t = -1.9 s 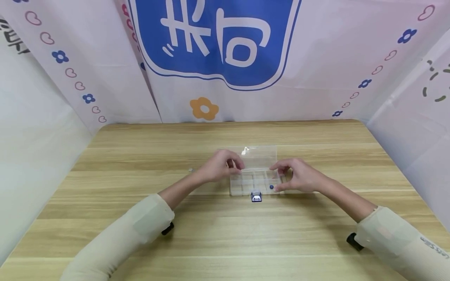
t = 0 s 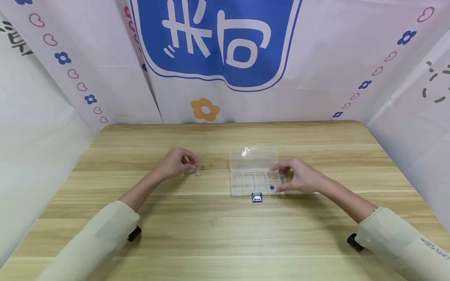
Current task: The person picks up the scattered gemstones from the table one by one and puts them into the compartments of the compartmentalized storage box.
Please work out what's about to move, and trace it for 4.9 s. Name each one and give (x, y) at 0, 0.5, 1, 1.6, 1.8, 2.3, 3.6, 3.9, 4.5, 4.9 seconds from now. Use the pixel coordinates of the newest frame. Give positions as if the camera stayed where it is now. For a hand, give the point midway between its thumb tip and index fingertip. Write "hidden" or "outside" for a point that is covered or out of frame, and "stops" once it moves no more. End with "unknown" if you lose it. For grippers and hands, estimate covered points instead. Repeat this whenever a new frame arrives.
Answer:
pale pink gemstone: hidden hidden (191, 169) (192, 169) (192, 169) (193, 166) (211, 164) (215, 164) (225, 165) (228, 165)
left hand: (190, 166) (186, 169) (187, 170) (187, 170) (187, 170) (187, 167) (205, 166) (209, 165) (218, 167) (221, 166)

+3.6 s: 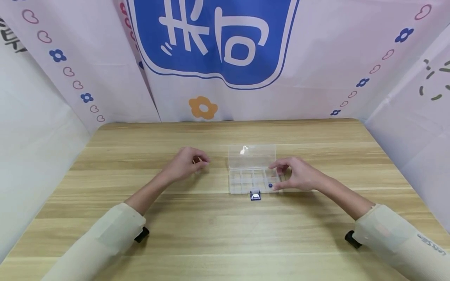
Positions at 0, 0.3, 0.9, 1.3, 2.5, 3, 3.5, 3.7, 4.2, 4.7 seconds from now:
pale pink gemstone: (209, 163) (213, 163) (224, 164) (226, 163) (232, 164) (235, 165) (242, 167) (244, 169) (246, 170) (249, 172)
left hand: (203, 164) (207, 164) (216, 165) (219, 165) (225, 165) (228, 166) (235, 169) (237, 170) (239, 171) (243, 173)

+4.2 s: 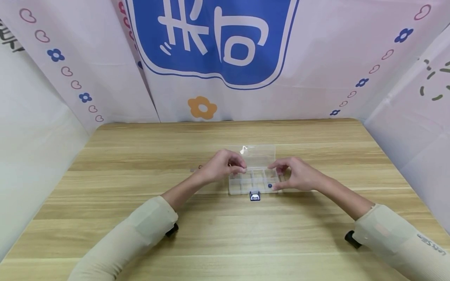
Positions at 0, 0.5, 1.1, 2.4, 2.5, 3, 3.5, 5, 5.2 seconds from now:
pale pink gemstone: (246, 170) (249, 173) (254, 175) (259, 181) (259, 181) hidden hidden hidden hidden
left hand: (239, 172) (243, 173) (248, 176) (253, 182) (253, 182) (254, 182) (243, 177) (199, 169) (195, 167)

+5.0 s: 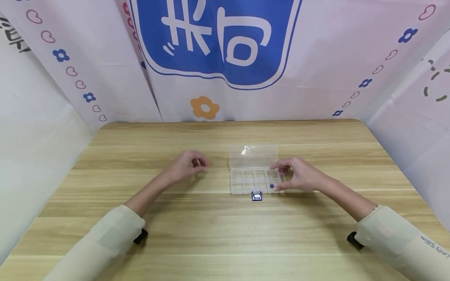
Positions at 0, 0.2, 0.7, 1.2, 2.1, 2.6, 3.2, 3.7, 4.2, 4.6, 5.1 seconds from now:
lavender gemstone: (194, 169) (194, 169) (194, 169) (195, 169) (197, 168) (200, 166) (204, 166) (210, 165) (216, 166) (222, 166) (227, 169)
left hand: (202, 169) (197, 167) (192, 166) (190, 170) (190, 169) (194, 168) (200, 165) (204, 165) (211, 167) (215, 167) (221, 170)

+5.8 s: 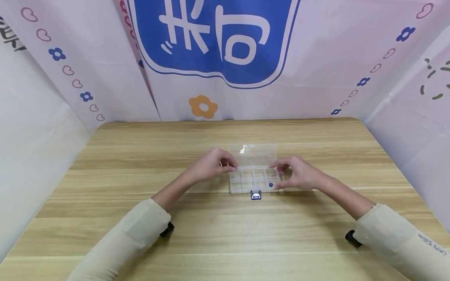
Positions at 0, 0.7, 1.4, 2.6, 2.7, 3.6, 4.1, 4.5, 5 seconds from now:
lavender gemstone: (236, 169) (243, 169) (248, 171) (250, 178) stops
left hand: (229, 170) (237, 170) (241, 172) (243, 174) (243, 174) (231, 172) (218, 170) (207, 168) (198, 167)

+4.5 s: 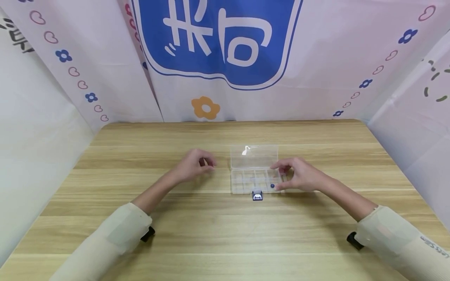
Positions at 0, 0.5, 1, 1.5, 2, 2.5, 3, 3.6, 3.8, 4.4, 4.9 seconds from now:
white translucent gemstone: (199, 172) (199, 172) (199, 172) (200, 172) (202, 171) (204, 170) (207, 169) (209, 169) (209, 169) (211, 168) (212, 166)
left hand: (209, 168) (200, 167) (197, 169) (197, 171) (196, 172) (199, 168) (201, 168) (203, 169) (204, 169) (206, 168) (207, 166)

